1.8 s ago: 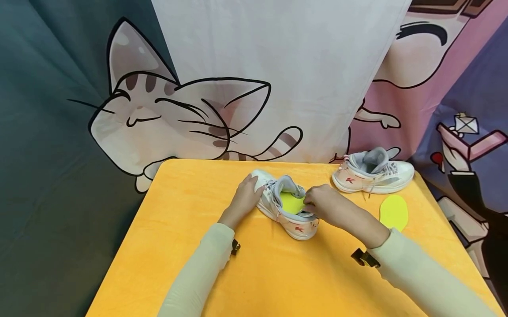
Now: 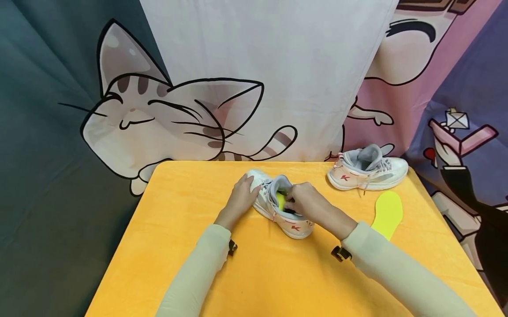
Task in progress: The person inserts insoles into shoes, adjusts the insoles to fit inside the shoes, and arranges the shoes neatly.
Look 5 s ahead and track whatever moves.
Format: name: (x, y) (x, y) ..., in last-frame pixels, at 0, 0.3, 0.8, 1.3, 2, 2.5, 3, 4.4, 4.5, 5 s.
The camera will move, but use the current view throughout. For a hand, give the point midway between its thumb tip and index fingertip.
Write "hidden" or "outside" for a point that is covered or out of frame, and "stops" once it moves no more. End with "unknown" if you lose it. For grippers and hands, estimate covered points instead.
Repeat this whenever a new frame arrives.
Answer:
yellow insole: (281, 201) (283, 202) (287, 204) stops
right hand: (285, 208) (288, 209) (291, 203) (299, 191) (300, 197) (302, 188) (300, 189) (293, 185) (291, 185) (299, 208)

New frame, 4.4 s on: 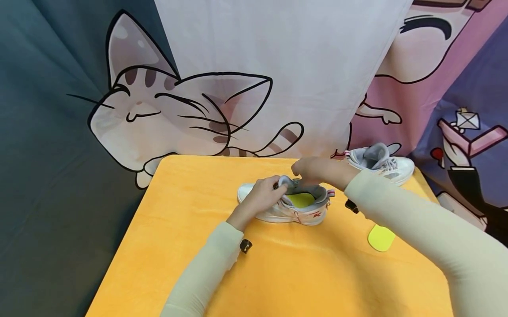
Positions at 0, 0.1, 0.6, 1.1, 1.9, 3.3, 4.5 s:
yellow insole: (300, 200) (300, 200) (295, 200) (301, 201) (300, 202) hidden (289, 202)
right hand: (298, 181) (297, 182) (305, 205) (302, 198) (298, 197) (280, 203) (296, 214)

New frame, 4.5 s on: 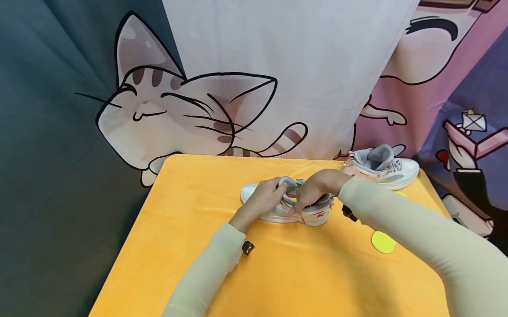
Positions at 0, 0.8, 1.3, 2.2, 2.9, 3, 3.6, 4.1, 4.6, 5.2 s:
left hand: (286, 188) (290, 194) (288, 195) (287, 181) (284, 179) (281, 177) (278, 203) (273, 195) (271, 190) (261, 198)
right hand: (299, 213) (304, 177) (305, 187) (301, 201) (297, 202) (298, 201) (295, 202) (292, 204) (289, 209) (280, 206)

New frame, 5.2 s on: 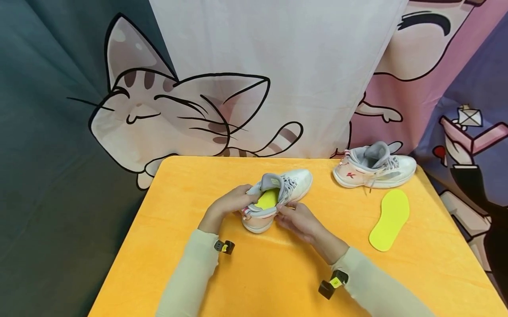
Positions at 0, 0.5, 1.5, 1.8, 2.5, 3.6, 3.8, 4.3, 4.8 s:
white and pink sneaker: (276, 199) (262, 190) (219, 184) (214, 183) stops
white and pink sneaker: (374, 169) (374, 169) (374, 169) (374, 169) (374, 169) (376, 167) (376, 167) (374, 167) (351, 173)
left hand: (257, 199) (244, 189) (197, 185) (193, 186) (196, 172) (274, 201) (278, 204) (279, 203) (283, 195)
right hand: (276, 206) (272, 191) (345, 191) (358, 192) (358, 190) (353, 164) (354, 165) (353, 167) (332, 183)

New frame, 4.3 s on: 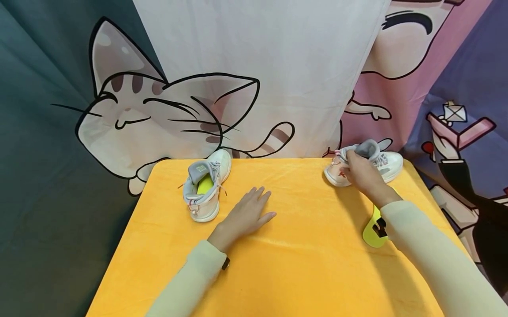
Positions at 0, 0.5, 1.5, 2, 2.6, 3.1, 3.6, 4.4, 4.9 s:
white and pink sneaker: (365, 165) (342, 171) (294, 196) (289, 201) stops
left hand: (273, 203) (277, 195) (279, 193) (278, 194) (280, 191) (282, 197) (283, 200) (283, 202) (282, 196)
right hand: (345, 165) (324, 182) (290, 224) (290, 225) (301, 195) (286, 186) (285, 177) (288, 173) (291, 179)

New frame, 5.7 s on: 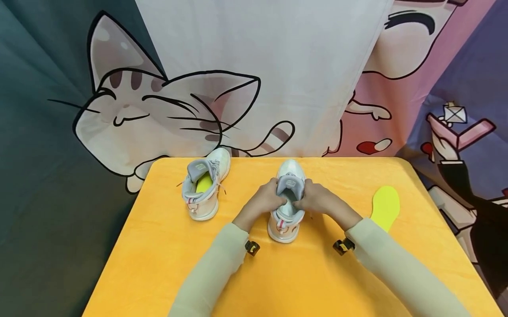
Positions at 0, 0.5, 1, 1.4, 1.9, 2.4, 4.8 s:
left hand: (283, 192) (279, 192) (280, 189) (281, 189) (282, 185) (281, 186) (254, 212)
right hand: (299, 198) (299, 201) (307, 196) (308, 192) (307, 193) (303, 191) (397, 205)

